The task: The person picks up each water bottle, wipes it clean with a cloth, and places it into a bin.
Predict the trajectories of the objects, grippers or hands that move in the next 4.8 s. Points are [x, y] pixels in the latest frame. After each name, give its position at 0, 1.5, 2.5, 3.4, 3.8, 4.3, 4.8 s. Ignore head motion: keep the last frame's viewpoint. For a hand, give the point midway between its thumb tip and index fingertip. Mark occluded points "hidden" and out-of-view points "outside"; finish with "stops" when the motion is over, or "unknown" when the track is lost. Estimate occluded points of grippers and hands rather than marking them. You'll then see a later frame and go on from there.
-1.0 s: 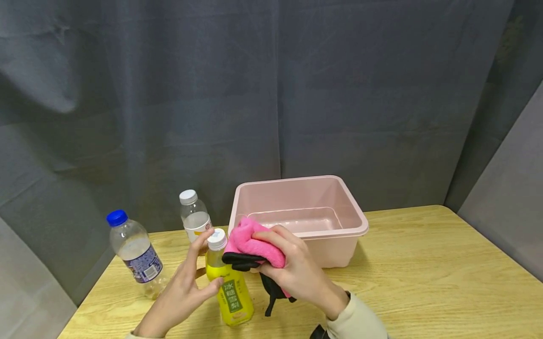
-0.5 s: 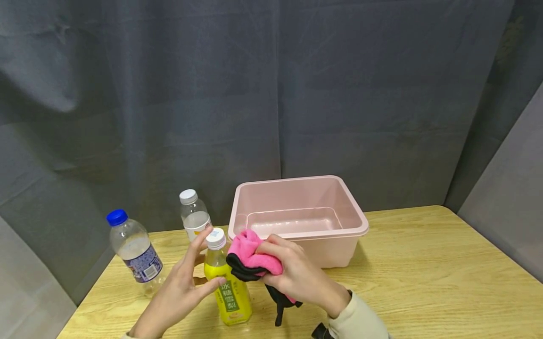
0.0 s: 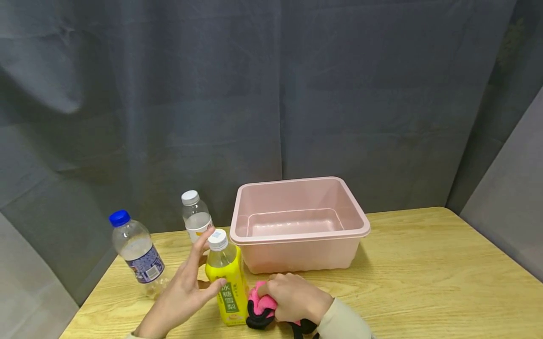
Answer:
pink and black cloth: hidden [261, 260] [265, 295] [255, 256] [260, 269] [265, 301] [262, 270]

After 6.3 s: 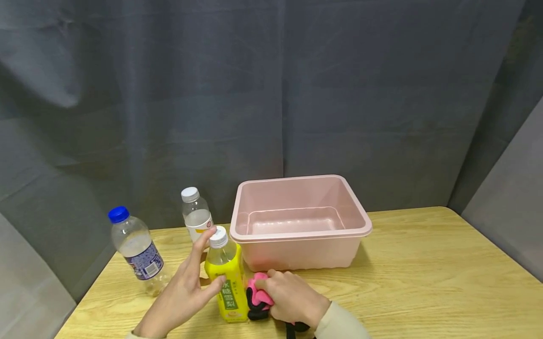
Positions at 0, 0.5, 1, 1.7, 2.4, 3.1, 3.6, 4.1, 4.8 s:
pink and black cloth: [265, 299] [261, 277] [253, 256] [264, 300] [261, 269] [274, 254] [277, 241] [263, 247] [266, 260]
right hand: [276, 298] [266, 275] [260, 255] [272, 297] [265, 270] [278, 252] [284, 239] [269, 247] [272, 264]

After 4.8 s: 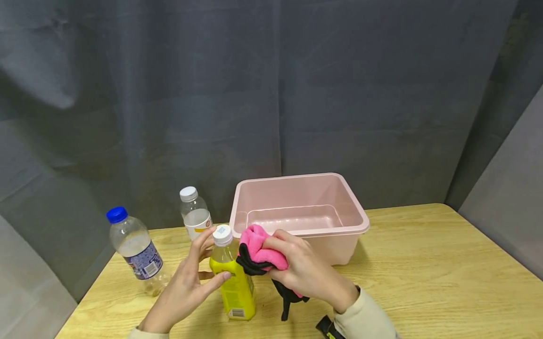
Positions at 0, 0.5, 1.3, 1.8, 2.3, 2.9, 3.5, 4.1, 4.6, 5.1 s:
pink and black cloth: [265, 258] [272, 303] [268, 262] [266, 256] [266, 273] [266, 292] [262, 251] [264, 265] [267, 295] [265, 261]
right hand: [270, 262] [282, 300] [271, 260] [267, 254] unknown

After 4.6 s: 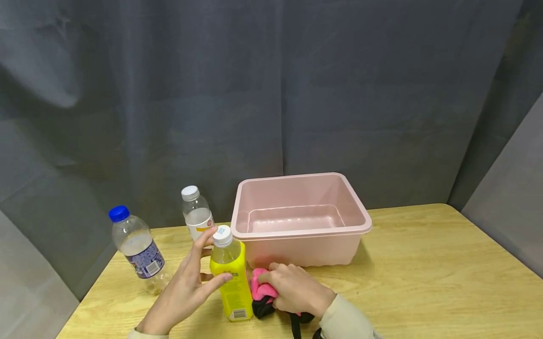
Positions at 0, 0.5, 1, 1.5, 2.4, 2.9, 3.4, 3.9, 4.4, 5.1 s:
pink and black cloth: [269, 295] [267, 261] [263, 251] [266, 261] [270, 294] [265, 255] [265, 258] [271, 301] [269, 294] [266, 264]
right hand: [276, 291] [268, 259] [263, 250] [268, 266] [274, 293] [265, 253] [267, 261] [275, 298] [273, 293] [267, 262]

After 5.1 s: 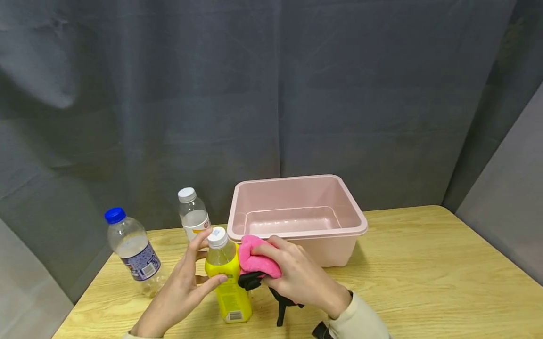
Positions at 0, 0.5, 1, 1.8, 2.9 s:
pink and black cloth: [262, 266] [267, 267] [298, 277] [315, 282] [317, 283]
left hand: [229, 250] [230, 251] [231, 251] [230, 251] [211, 260]
right hand: [264, 263] [267, 264] [297, 274] [314, 278] [315, 279]

